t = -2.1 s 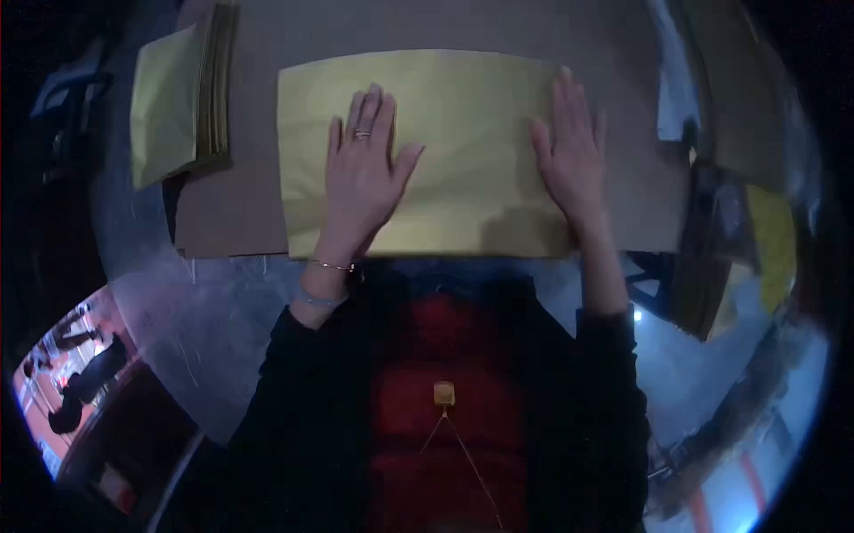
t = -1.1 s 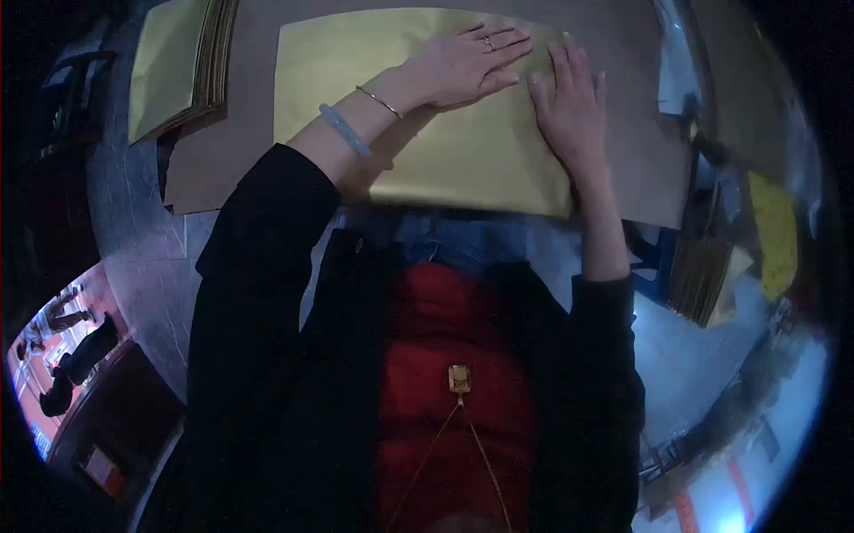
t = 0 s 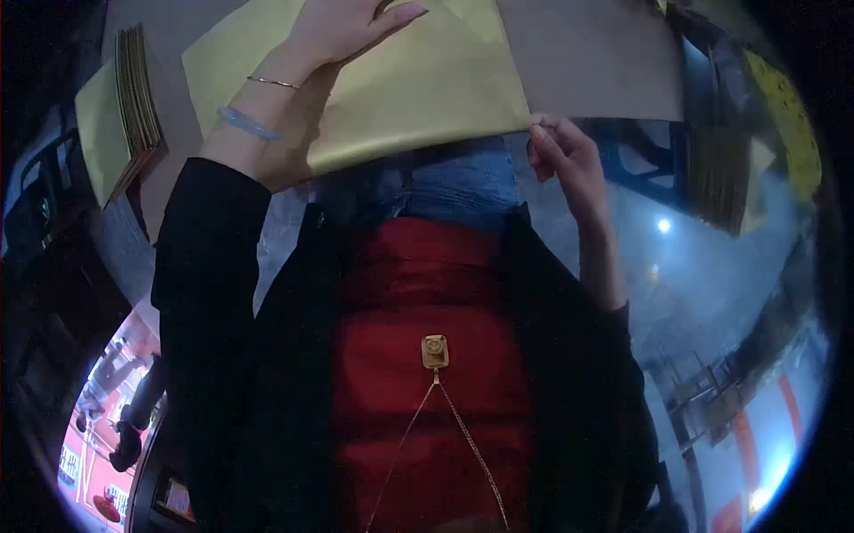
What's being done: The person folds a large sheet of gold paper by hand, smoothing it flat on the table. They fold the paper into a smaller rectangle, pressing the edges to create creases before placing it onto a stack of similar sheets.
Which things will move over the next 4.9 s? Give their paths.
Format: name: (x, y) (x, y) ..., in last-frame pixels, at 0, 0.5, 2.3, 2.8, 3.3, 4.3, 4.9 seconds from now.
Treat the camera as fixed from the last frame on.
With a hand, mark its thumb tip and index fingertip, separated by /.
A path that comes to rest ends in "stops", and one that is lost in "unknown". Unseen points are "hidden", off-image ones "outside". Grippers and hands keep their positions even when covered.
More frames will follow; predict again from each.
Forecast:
gold paper sheet: (367, 67) (363, 77) (351, 80) (331, 69) (332, 69) (313, 70) (303, 6)
right hand: (534, 129)/(523, 119) (520, 126)/(518, 134) (529, 126)/(528, 138) outside outside outside (465, 32)/outside

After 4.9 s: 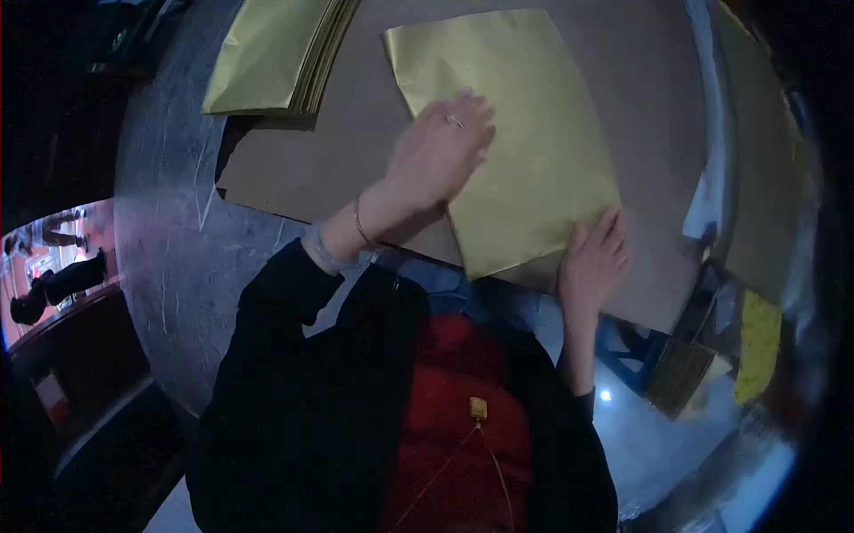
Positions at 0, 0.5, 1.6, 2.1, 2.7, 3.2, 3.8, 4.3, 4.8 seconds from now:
left hand: (482, 156)/(483, 104) (490, 218)/(512, 176) (496, 221)/(518, 178) (495, 225)/(511, 175) (453, 107)/(470, 69) unknown
right hand: (580, 226)/(612, 208) (583, 228)/(617, 210) (581, 242)/(595, 224) (472, 251)/(515, 209) (466, 260)/(512, 216) (470, 259)/(509, 216) (470, 266)/(487, 219) (472, 257)/(493, 212) (473, 260)/(495, 216)

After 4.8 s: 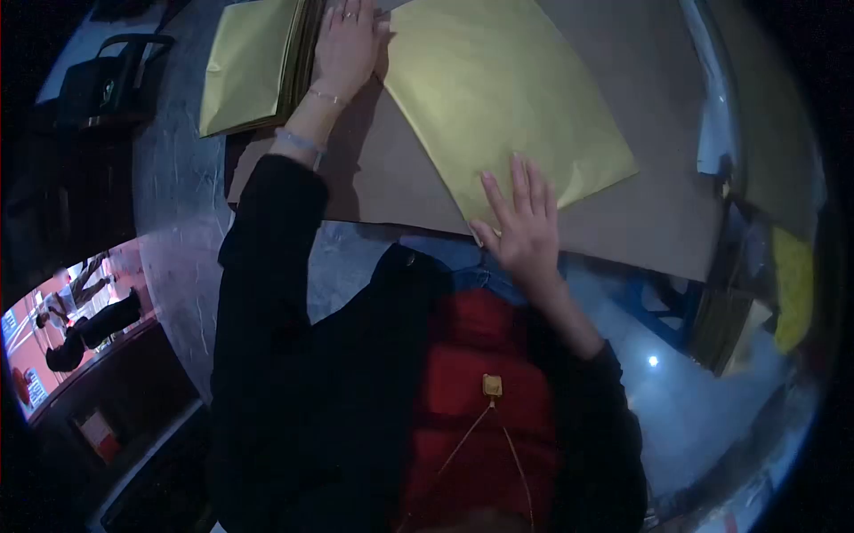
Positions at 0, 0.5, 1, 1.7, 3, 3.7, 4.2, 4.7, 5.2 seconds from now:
gold paper sheet: (496, 100) (504, 105) (493, 119) (494, 166) (488, 97) stops
left hand: (408, 55)/(392, 9) (460, 247)/(481, 176) (453, 252)/(487, 245) (420, 172)/(419, 112) (417, 163)/(400, 159) (415, 175)/(404, 180) (415, 177)/(398, 186) (414, 175)/(393, 166) (428, 139)/(404, 73)
right hand: (477, 222)/(488, 173) (583, 198)/(609, 162) (621, 220)/(624, 163) (589, 261)/(556, 231) (564, 73)/(584, 90) stops

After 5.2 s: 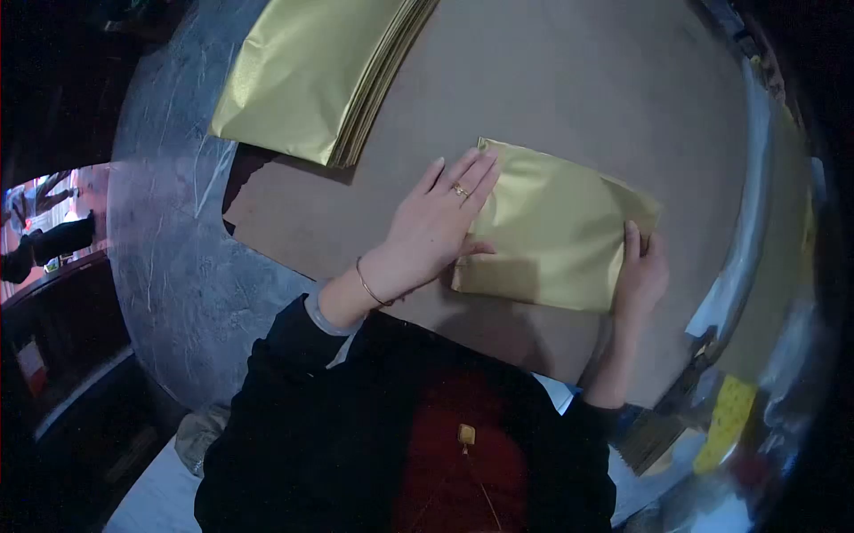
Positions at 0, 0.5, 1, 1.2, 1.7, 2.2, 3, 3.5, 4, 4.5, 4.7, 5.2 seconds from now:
gold paper sheet: (558, 227) (556, 235) (558, 235) (559, 236) (559, 237) (574, 245) (548, 235) (561, 245) (556, 247) (553, 244) (560, 250) (573, 247)
right hand: (630, 226)/(638, 243) (631, 226)/(636, 245) (644, 216)/(638, 236) (645, 216)/(639, 236) (647, 217)/(648, 234) (520, 211)/(539, 165) (609, 223)/(631, 191) (478, 308)/(467, 284) (474, 309)/(466, 287) (475, 311)/(463, 286) (463, 322)/(460, 286) (460, 328)/(463, 287)

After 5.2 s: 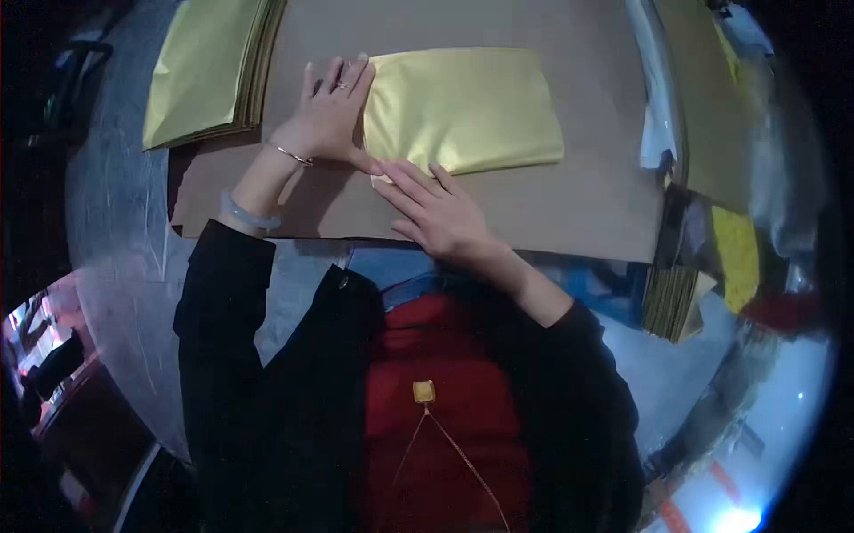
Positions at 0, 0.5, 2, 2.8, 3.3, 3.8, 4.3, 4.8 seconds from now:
gold paper sheet: (462, 109) (458, 109) (460, 109) (463, 110) (461, 110) (459, 113) (446, 127) (449, 166)
left hand: (367, 172)/(370, 65) (373, 172)/(363, 67) (377, 185)/(369, 77) (377, 186)/(370, 76) (372, 184)/(369, 76) (381, 153)/(364, 72) (368, 126)/(350, 118) (366, 206)/(365, 214)
right hand: (395, 225)/(379, 183) (397, 227)/(379, 184) (401, 229)/(389, 179) (437, 220)/(433, 175) (539, 183)/(550, 154) (543, 185)/(563, 168) (473, 214)/(473, 190) (501, 265)/(518, 218)

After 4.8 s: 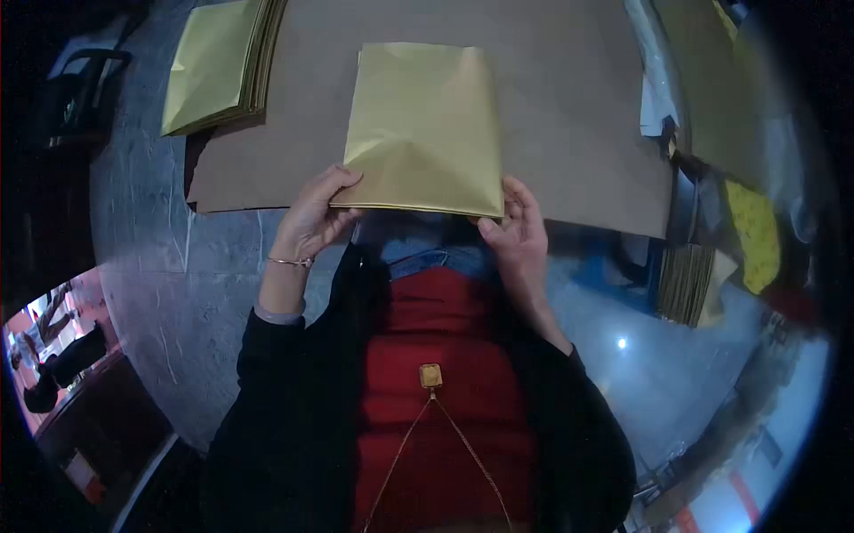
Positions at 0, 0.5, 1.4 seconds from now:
left hand: (350, 169)/(352, 178) (375, 183)/(378, 178) (372, 212)/(368, 197)
right hand: (483, 221)/(501, 174) (509, 215)/(518, 180) (497, 181)/(504, 159)

